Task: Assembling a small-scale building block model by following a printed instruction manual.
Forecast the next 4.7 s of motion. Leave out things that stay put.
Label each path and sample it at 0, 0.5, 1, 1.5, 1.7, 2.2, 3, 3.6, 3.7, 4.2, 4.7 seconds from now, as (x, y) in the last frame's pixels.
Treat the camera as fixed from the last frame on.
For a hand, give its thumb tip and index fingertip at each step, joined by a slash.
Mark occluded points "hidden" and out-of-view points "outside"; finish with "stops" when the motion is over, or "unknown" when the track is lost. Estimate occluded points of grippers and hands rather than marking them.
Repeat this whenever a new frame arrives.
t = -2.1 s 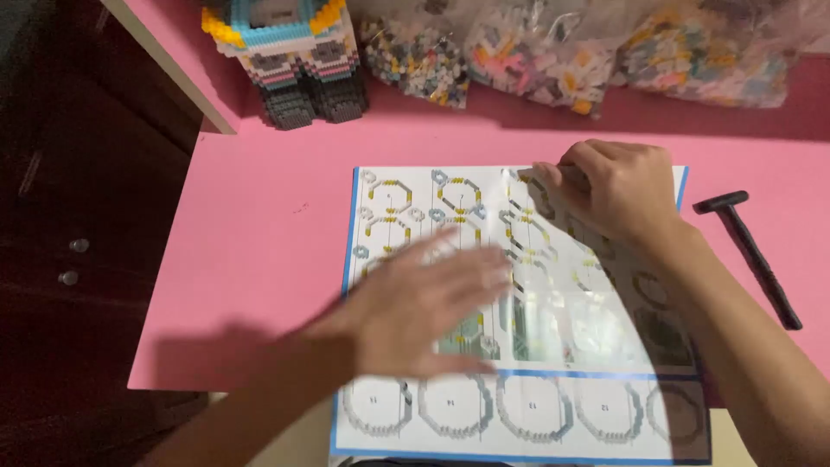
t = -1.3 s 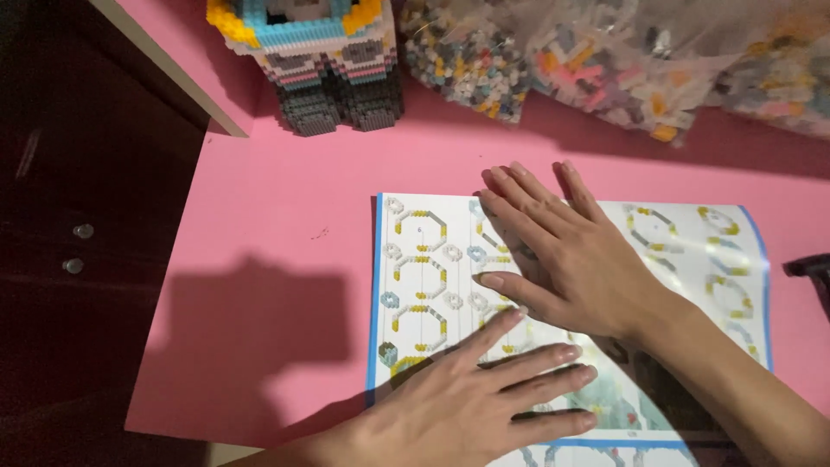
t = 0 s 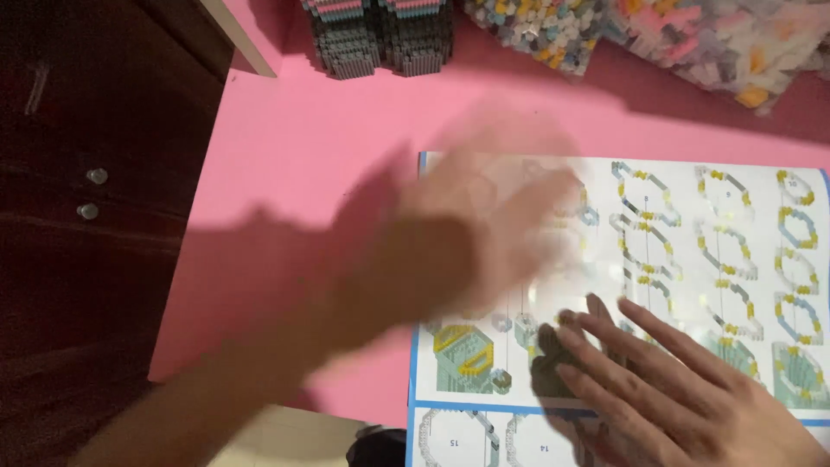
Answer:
left hand: (522, 192)/(526, 123) (564, 340)/(569, 309) (514, 239)/(531, 149) (506, 193)/(516, 129) (473, 164)/(482, 145) (475, 165)/(483, 150) stops
right hand: (594, 427)/(561, 361) (656, 336)/(671, 249) (643, 237)/(650, 145) (583, 252)/(573, 143) (544, 235)/(541, 138) (532, 353)/(492, 355) (586, 287)/(605, 329) (586, 231)/(556, 225) (592, 230)/(563, 230) (548, 275)/(538, 251) (518, 369)/(605, 350)

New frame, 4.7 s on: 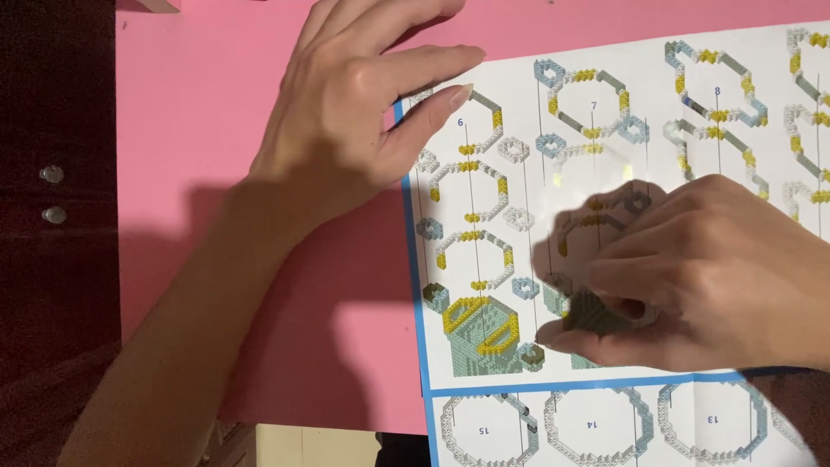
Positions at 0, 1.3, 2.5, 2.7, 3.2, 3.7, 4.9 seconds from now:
left hand: (463, 92)/(477, 60) (467, 93)/(480, 61) (465, 91)/(482, 60) (465, 93)/(483, 58) (462, 88)/(486, 59) (451, 89)/(459, 49) (460, 74)/(452, 4)
right hand: (546, 340)/(656, 305) (570, 394)/(646, 310) (636, 76)/(640, 17) (638, 79)/(645, 18) (650, 80)/(644, 11) (641, 84)/(643, 13) (636, 101)/(653, 35)

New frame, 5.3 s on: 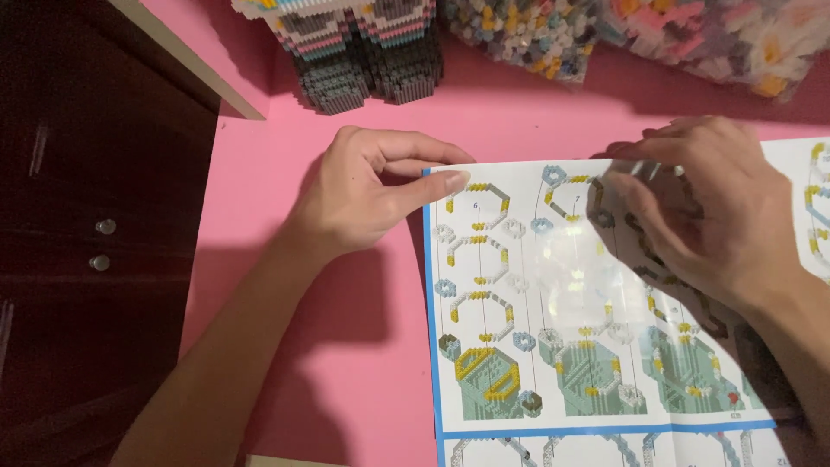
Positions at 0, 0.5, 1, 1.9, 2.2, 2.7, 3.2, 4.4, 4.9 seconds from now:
left hand: (460, 181)/(468, 163) (453, 215)/(481, 189) (448, 212)/(484, 199) (438, 205)/(443, 223) (446, 219)/(473, 211) (458, 223)/(475, 206) (460, 187)/(471, 219) (460, 175)/(390, 198) (460, 180)/(402, 212)
right hand: (620, 186)/(633, 160) (633, 161)/(638, 162) (627, 161)/(630, 161) (623, 165)/(625, 161) (622, 165)/(625, 161) (618, 168)/(624, 162) (618, 190)/(580, 183) (548, 299)/(504, 290) (591, 385)/(503, 341)

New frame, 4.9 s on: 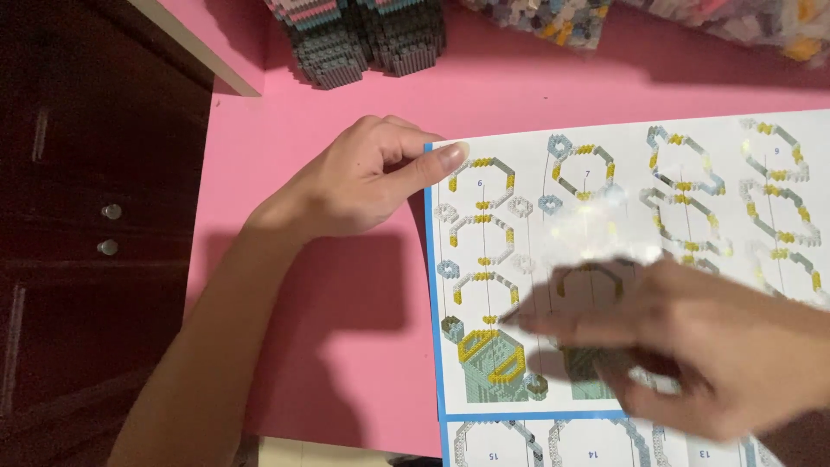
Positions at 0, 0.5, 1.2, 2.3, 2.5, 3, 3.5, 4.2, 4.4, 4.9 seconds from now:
blue-bordered instruction sheet: (672, 327) (674, 328) (698, 348) (691, 331) (674, 337) (648, 329) (637, 326) stops
left hand: (461, 155)/(400, 191) (462, 154)/(386, 171) (480, 191)/(409, 208) (486, 145)/(435, 175) (480, 158)/(425, 182) (471, 157)/(410, 183) (475, 160)/(421, 185) stops
right hand: (598, 370)/(506, 325) (630, 433)/(510, 346) outside (594, 184)/(603, 147) (569, 235)/(594, 234) (511, 325)/(474, 326) (508, 339)/(467, 326) (511, 335)/(467, 324) (510, 323)/(463, 322) (504, 330)/(475, 316)

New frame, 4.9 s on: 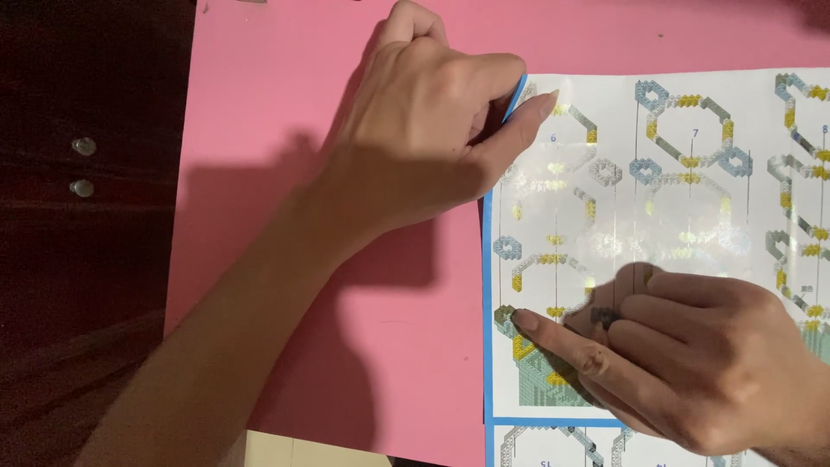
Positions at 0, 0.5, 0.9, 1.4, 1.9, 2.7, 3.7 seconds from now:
blue-bordered instruction sheet: (746, 327) (750, 325) (754, 329) (781, 282) (813, 227) (826, 341) (826, 341)
left hand: (548, 102)/(465, 138) (549, 98)/(468, 139) (550, 102)/(469, 138) (559, 121)/(491, 156) (555, 130)/(462, 185) (544, 49)/(493, 56) (625, 214)/(615, 204)
right hand: (558, 321)/(529, 306) (571, 301)/(534, 300) (563, 308)/(547, 308) (682, 243)/(647, 246) outside/(693, 3) unknown

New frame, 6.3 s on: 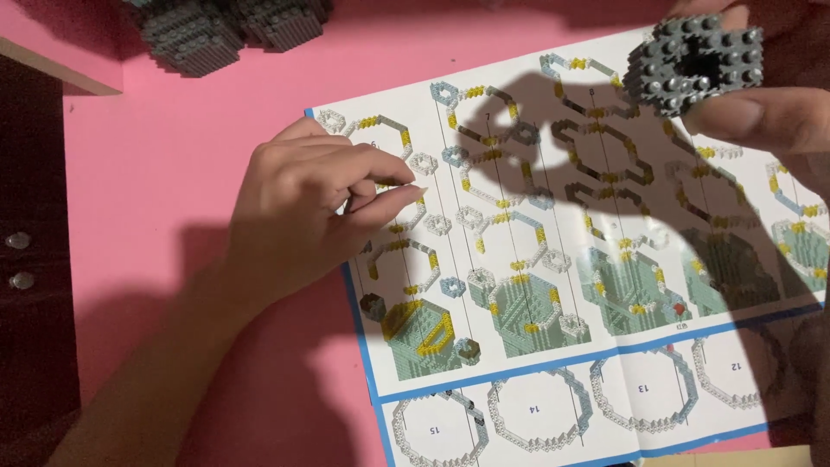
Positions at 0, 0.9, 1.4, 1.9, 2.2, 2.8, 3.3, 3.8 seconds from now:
dark gray block ring piece: hidden (581, 151) (595, 151) (598, 148) (567, 153) (540, 148) (534, 151) (699, 69)
left hand: (412, 186)/(406, 191) (427, 192)/(407, 197) (430, 195)/(407, 195) (429, 197)/(406, 196) (435, 199)/(419, 205) (337, 26)/outside outside outside

